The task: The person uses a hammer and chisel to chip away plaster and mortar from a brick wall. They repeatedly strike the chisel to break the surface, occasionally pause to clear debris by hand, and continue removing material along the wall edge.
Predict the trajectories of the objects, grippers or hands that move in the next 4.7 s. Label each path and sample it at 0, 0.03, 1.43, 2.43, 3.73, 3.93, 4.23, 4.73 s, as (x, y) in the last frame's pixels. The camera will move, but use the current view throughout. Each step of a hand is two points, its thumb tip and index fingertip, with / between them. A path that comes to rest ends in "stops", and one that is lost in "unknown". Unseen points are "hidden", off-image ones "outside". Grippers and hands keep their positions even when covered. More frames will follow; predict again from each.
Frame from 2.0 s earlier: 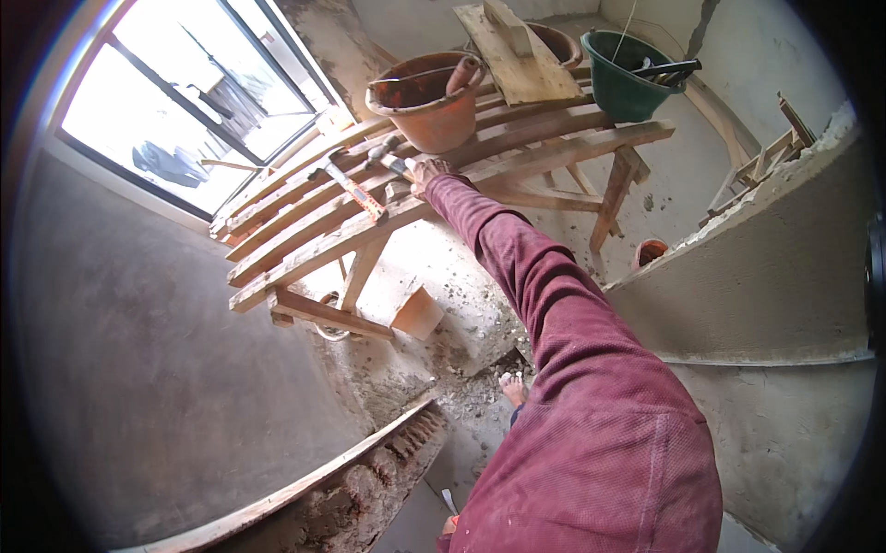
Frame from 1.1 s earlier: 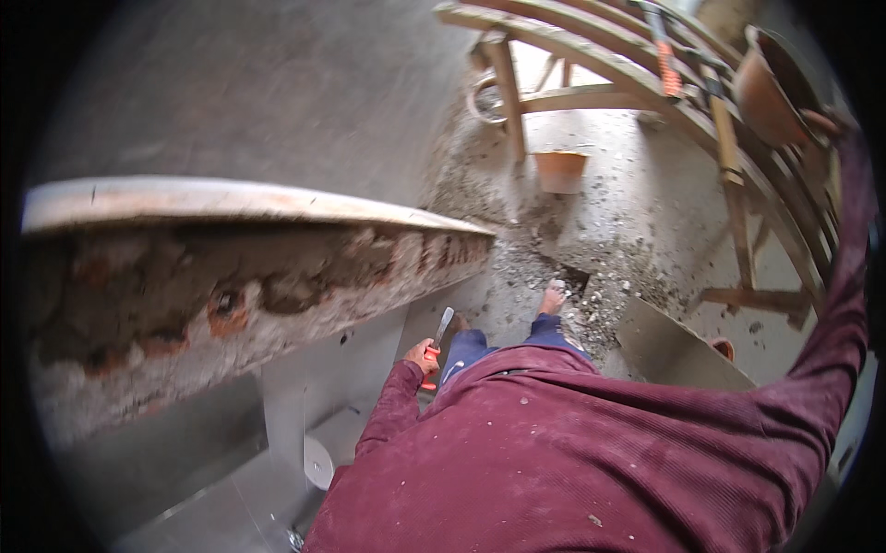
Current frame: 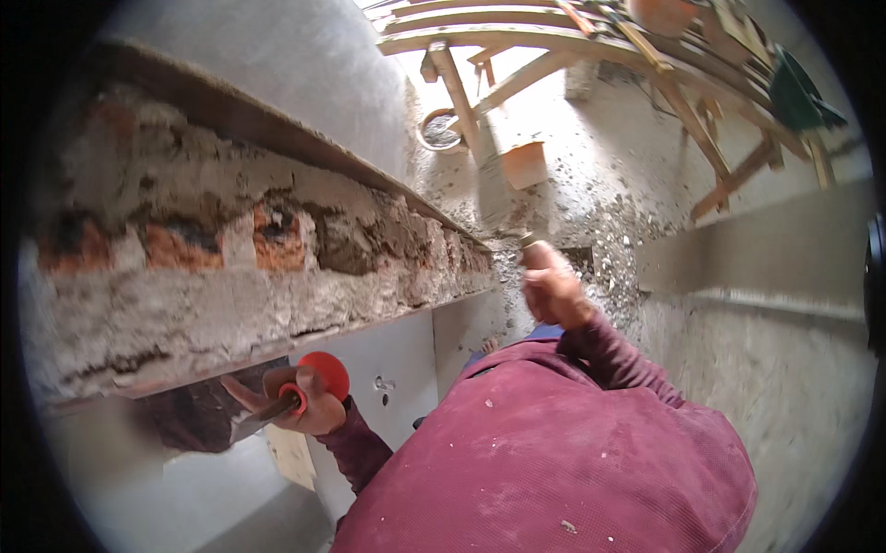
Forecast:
chisel with orange hand guard: (293, 398) (292, 391) (304, 332) (300, 330) (305, 330) (301, 331) (306, 329) (314, 322)
wooden-handled masonry trowel: (507, 221) (499, 246) (434, 209) (447, 240) (476, 237) (465, 230) (460, 261) (460, 260)
left hand: (299, 370)/(237, 374) (304, 361)/(232, 367) (329, 312)/(237, 303) (333, 313)/(239, 296) (334, 308)/(235, 306) (331, 308)/(234, 303) (335, 309)/(239, 296) (341, 302)/(242, 293)
right hand: (536, 267)/(524, 250) (522, 274)/(511, 268) (472, 249)/(466, 243) (464, 272)/(467, 255) (475, 273)/(477, 262) (482, 280)/(483, 267) (475, 306)/(480, 290) (464, 311)/(469, 294)

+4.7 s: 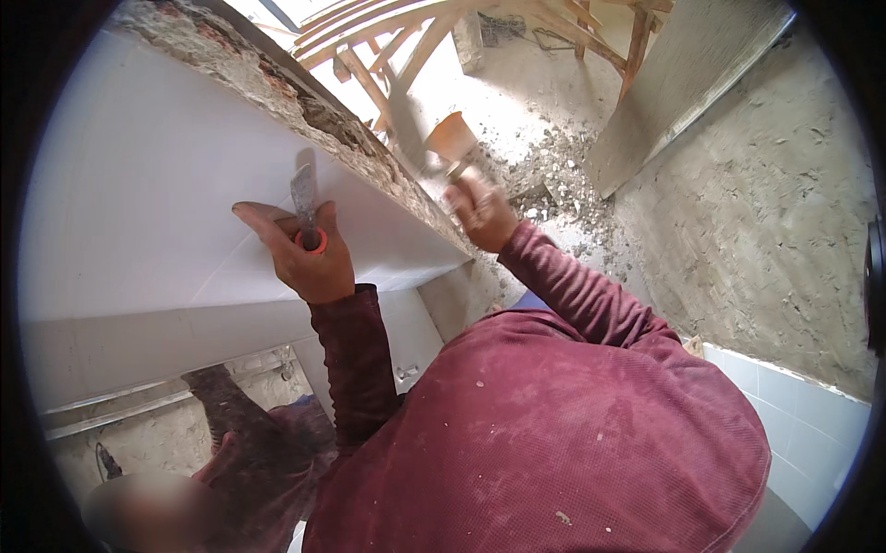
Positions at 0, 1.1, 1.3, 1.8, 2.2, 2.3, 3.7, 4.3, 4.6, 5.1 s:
chisel with orange hand guard: (309, 228) (235, 248) (238, 244) (229, 252) (233, 254) (229, 260) (224, 267) (231, 269) (232, 267) (218, 279)
wooden-handled masonry trowel: (424, 155) (429, 245) (389, 254) (448, 265) (446, 265) (453, 261) (438, 279) (465, 244) (460, 246) (456, 236)
left hand: (330, 207)/(233, 210) (266, 206)/(161, 232) (280, 189)/(153, 230) (268, 202)/(149, 235) (275, 206)/(149, 245) (272, 208)/(148, 245) (246, 220)/(190, 238) (235, 226)/(211, 243) (235, 227)/(213, 244) (228, 231)/(166, 241)
right hand: (447, 200)/(445, 191) (426, 275)/(416, 303) (407, 292)/(410, 308) (440, 282)/(430, 306) (448, 291)/(439, 313) (447, 282)/(443, 299) (451, 283)/(442, 306) (456, 276)/(460, 277) (446, 283)/(449, 284) (445, 276)/(449, 277)

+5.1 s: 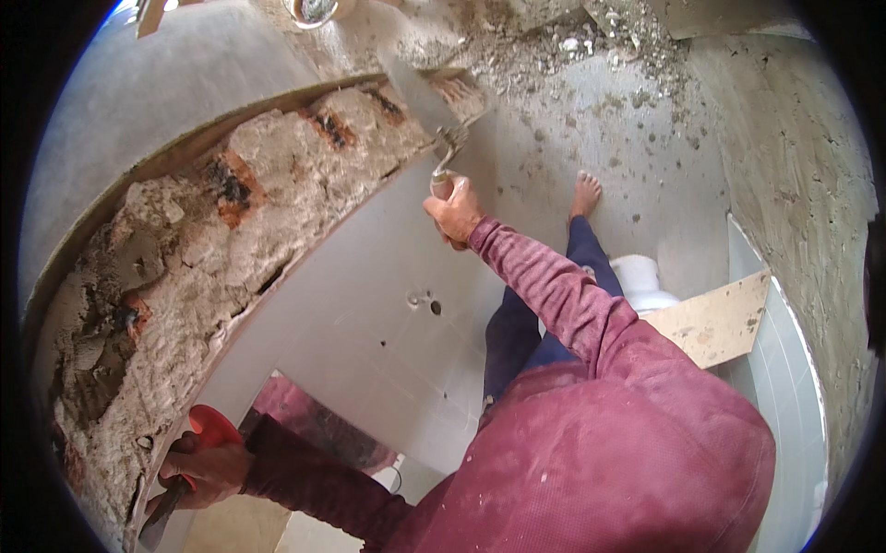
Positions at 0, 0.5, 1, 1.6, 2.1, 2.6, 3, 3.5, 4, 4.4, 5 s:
chisel with orange hand guard: (184, 477) (182, 475) (187, 453) (481, 227) (443, 134) (508, 136) (488, 148) (517, 175) (545, 202) (462, 162) (430, 121)
wooden-handled ball-peen hammer: hidden hidden hidden hidden hidden hidden hidden hidden (662, 156) (723, 217) (758, 255)
wooden-handled masonry trowel: (442, 133) (431, 139) (459, 99) hidden hidden hidden hidden hidden hidden hidden hidden
left hand: (157, 453)/(145, 483) (157, 457)/(161, 456) (168, 430)/(150, 458) (499, 266)/(472, 216) (444, 107)/(455, 120) (479, 122)/(498, 121) (458, 144)/(473, 136) (498, 154)/(524, 158) (538, 177)/(548, 184) (441, 145)/(456, 142) (402, 113)/(409, 122)
right hand: (432, 206)/(438, 205) (434, 217)/(441, 207) (441, 208)/(455, 168) unknown

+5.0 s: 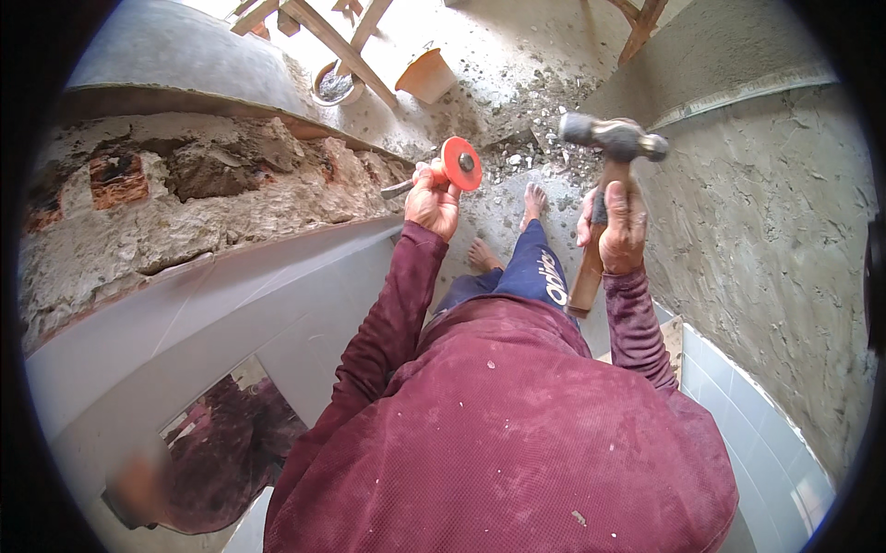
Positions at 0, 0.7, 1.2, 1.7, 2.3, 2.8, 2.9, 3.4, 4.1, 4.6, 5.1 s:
chisel with orange hand guard: (435, 174) (431, 177) (428, 181) (417, 196) (441, 206) (440, 202) (441, 202) (439, 195) (428, 205) (435, 195) (437, 192)
wooden-handled ball-peen hammer: (605, 205) (600, 172) (521, 198) (506, 209) (560, 206) (569, 197) (568, 197) (598, 203) (544, 220) (572, 197) (600, 181)
left hand: (419, 166)/(424, 171) (412, 171)/(418, 175) (408, 175)/(421, 168) (398, 185)/(414, 172) (427, 200)/(434, 194) (424, 196)/(429, 195) (428, 195)/(435, 192) (414, 189)/(424, 185) (404, 192)/(422, 187) (412, 187)/(424, 179) (417, 187)/(427, 180)
right hand: (619, 185)/(600, 181) (584, 166)/(567, 168) (527, 187)/(524, 199) (502, 212)/(503, 205) (551, 188)/(544, 196) (559, 177)/(556, 187) (558, 176)/(555, 186) (597, 190)/(582, 198) (527, 217)/(528, 214) (568, 179)/(563, 191) (606, 172)/(588, 171)

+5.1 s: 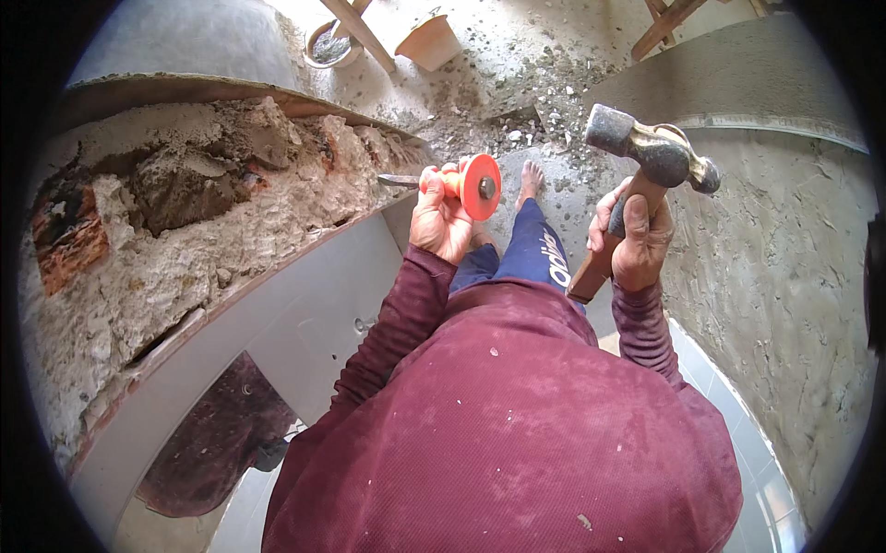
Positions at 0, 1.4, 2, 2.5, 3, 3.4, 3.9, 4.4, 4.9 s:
chisel with orange hand guard: (447, 184) (439, 155) (449, 165) (432, 141) (462, 190) (431, 246) (404, 328) stops
wooden-handled ball-peen hammer: (631, 205) (625, 151) (561, 165) (615, 125) (608, 169) (579, 202) (442, 166) (452, 171) (454, 172)
left hand: (425, 176)/(437, 169) (420, 149)/(428, 146) (428, 157)/(436, 153) (410, 135)/(421, 132) (449, 172)/(467, 174) (447, 249)/(438, 241) (418, 332)/(407, 325) (417, 322)/(406, 318) (422, 328)/(412, 323)
right hand: (643, 202)/(621, 192) (633, 143)/(614, 151) (545, 161)/(545, 164) (625, 115)/(599, 119) (592, 142)/(597, 152) (559, 185)/(561, 164) (435, 178)/(445, 170) (440, 186)/(450, 180) (440, 189)/(451, 187)

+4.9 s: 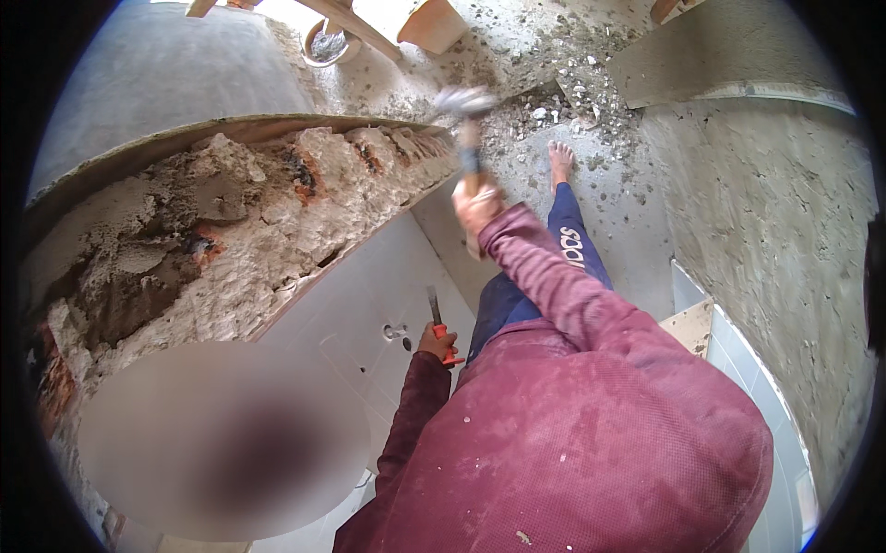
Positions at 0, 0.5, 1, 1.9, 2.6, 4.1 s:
chisel with orange hand guard: (440, 329) (435, 329) (435, 329) (433, 324) (440, 317) (489, 304)
wooden-handled ball-peen hammer: (471, 166) (458, 175) (448, 186) (454, 174) (529, 179) (480, 152)
left hand: (454, 334)/(444, 328) (451, 334)/(439, 327) (450, 339)/(439, 332) (447, 332)/(436, 324) (454, 319)/(443, 314) (496, 303)/(491, 297)
right hand: (456, 187)/(469, 182) (454, 187)/(458, 183) (454, 202)/(459, 192) (463, 190)/(463, 179) (532, 197)/(525, 179) (472, 177)/(478, 170)

